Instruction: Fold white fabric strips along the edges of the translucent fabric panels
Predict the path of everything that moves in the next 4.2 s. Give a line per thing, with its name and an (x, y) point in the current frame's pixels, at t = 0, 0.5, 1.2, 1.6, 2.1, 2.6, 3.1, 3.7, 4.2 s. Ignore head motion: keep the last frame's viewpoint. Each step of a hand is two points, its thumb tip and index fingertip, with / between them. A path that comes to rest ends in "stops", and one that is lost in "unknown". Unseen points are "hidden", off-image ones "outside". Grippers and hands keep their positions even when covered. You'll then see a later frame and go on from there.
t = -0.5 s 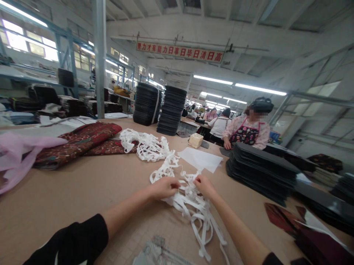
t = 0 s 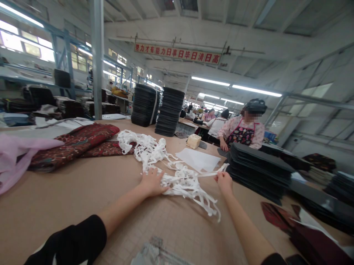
white fabric strip: (216, 172) (221, 174) (255, 180) (278, 185) (277, 195) (340, 214) (267, 198) outside (275, 220)
left hand: (169, 189)/(164, 172) (168, 189)/(164, 167) (160, 185)/(155, 165) (159, 182)/(165, 161) (246, 198)/(243, 204) (222, 176)/(220, 167) (286, 208)/(268, 208) (227, 185)/(224, 179) (265, 200)/(255, 202)
right hand: (215, 169)/(214, 171) (218, 162)/(220, 164) unknown

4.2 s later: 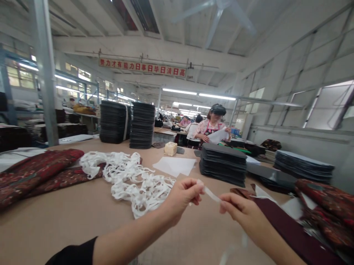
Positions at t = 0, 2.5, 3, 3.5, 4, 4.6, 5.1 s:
white fabric strip: (217, 199) outside outside outside outside outside outside
left hand: (206, 186)/(204, 189) outside outside outside outside outside unknown

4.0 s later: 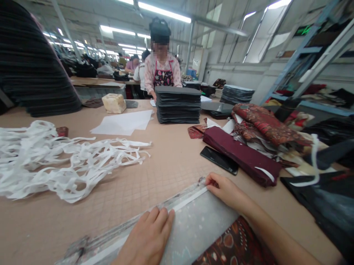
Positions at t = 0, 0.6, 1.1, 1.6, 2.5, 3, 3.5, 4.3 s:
white fabric strip: (176, 207) (175, 208) (156, 220) (174, 208) hidden hidden hidden hidden
translucent-backed patterned fabric panel: (183, 236) (181, 237) (164, 244) (182, 232) (194, 234) (172, 242) outside outside
right hand: (211, 186)/(208, 187) (210, 185)/(207, 190) (214, 196)/(204, 196) (218, 192)/(216, 198) (214, 192)/(205, 190) (216, 194)/(204, 192) (130, 243)/(125, 251) (126, 234)/(125, 239)

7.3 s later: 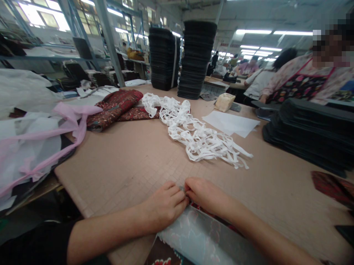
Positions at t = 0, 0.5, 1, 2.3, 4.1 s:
translucent-backed patterned fabric panel: (213, 239) (214, 252) (245, 263) outside hidden
left hand: (184, 207)/(190, 201) (187, 208)/(191, 203) (191, 204)/(189, 204) outside (206, 130)/(216, 124)
right hand: (190, 190)/(188, 194) (205, 208)/(200, 210) outside outside (232, 137)/(225, 138)

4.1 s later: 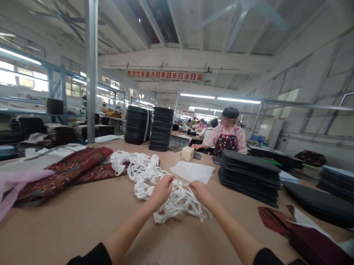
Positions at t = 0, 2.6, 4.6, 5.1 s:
left hand: (169, 183)/(177, 177) outside outside unknown

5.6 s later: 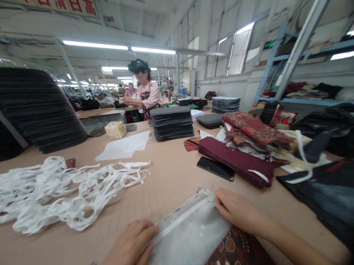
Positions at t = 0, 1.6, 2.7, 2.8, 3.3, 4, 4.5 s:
translucent-backed patterned fabric panel: (185, 239) (175, 254) outside outside outside outside outside
left hand: (159, 239)/(166, 226) outside outside outside outside outside outside
right hand: (218, 201)/(218, 205) (211, 200)/(204, 204) outside outside outside outside outside

